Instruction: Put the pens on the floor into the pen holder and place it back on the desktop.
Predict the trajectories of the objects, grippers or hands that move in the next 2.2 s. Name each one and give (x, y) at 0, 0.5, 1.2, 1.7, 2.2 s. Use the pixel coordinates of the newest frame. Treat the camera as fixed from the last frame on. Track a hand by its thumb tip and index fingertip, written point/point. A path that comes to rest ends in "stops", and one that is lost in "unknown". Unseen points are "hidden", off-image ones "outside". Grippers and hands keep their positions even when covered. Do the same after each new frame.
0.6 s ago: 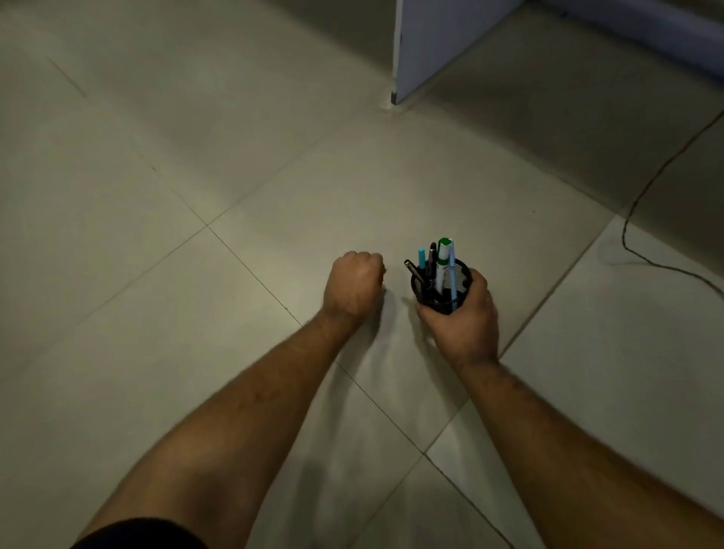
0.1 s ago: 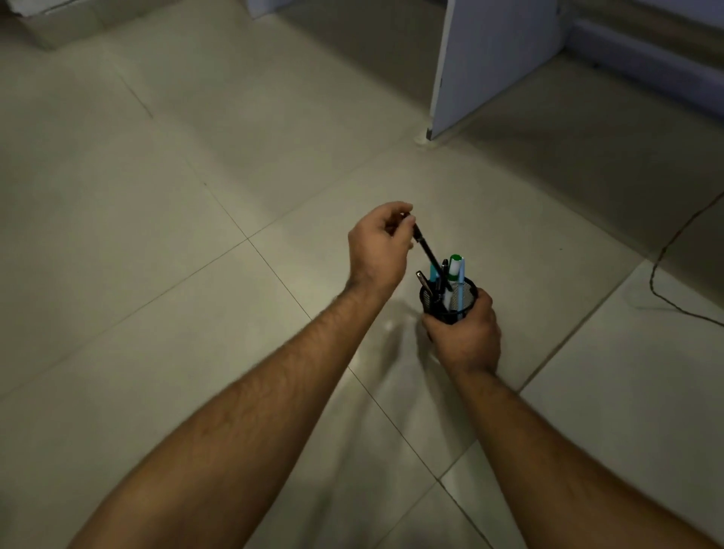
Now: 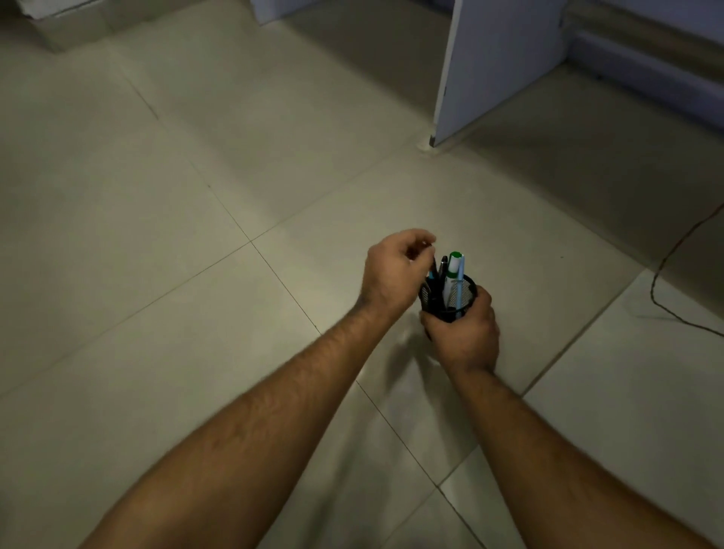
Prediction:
black mesh pen holder with pens: (448, 300) (471, 121) hidden hidden hidden
left hand: (430, 248)/(433, 239) (357, 17)/(367, 19) unknown
right hand: (421, 312)/(465, 291) (411, 145)/(504, 87) unknown

